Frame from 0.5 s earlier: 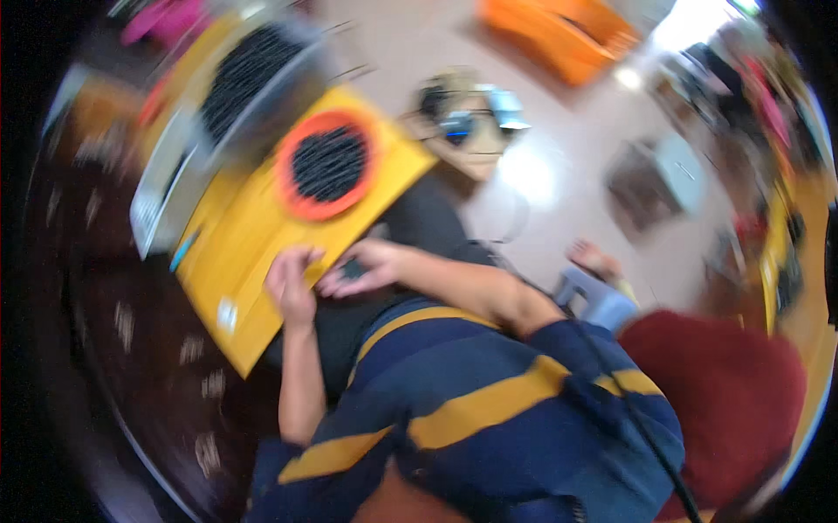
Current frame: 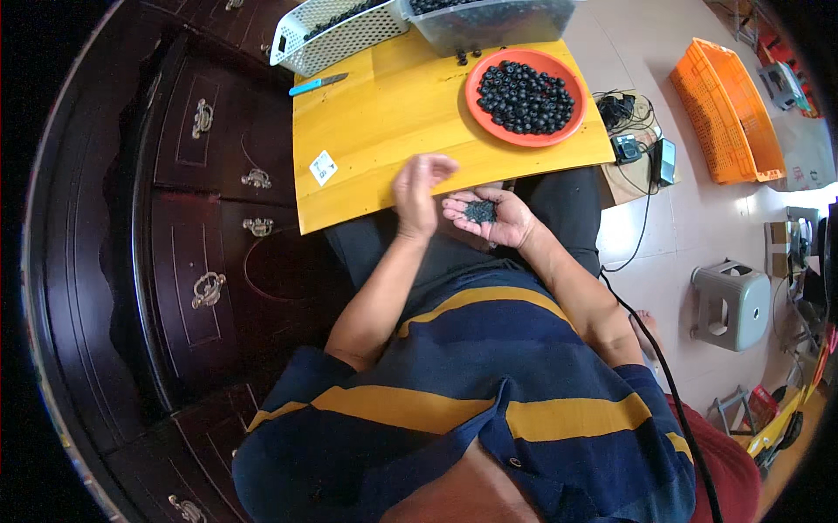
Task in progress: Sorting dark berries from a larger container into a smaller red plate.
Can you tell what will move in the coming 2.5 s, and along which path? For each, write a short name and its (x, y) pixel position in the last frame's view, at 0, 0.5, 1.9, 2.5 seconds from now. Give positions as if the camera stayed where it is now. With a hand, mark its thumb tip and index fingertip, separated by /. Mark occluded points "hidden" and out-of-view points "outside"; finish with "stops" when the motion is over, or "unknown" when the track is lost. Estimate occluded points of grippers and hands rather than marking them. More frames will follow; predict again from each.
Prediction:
handful of small dark pieces: (481, 212) (482, 217) (505, 224) (497, 234)
black cable: (652, 343) (652, 343) (595, 469) (619, 466)
left hand: (419, 157)/(444, 162) (355, 184)/(421, 167) (599, 449)/(633, 445) (610, 451)/(641, 434)
right hand: (477, 187)/(452, 195) (479, 192)/(455, 199) (500, 200)/(500, 210) (489, 211)/(485, 217)

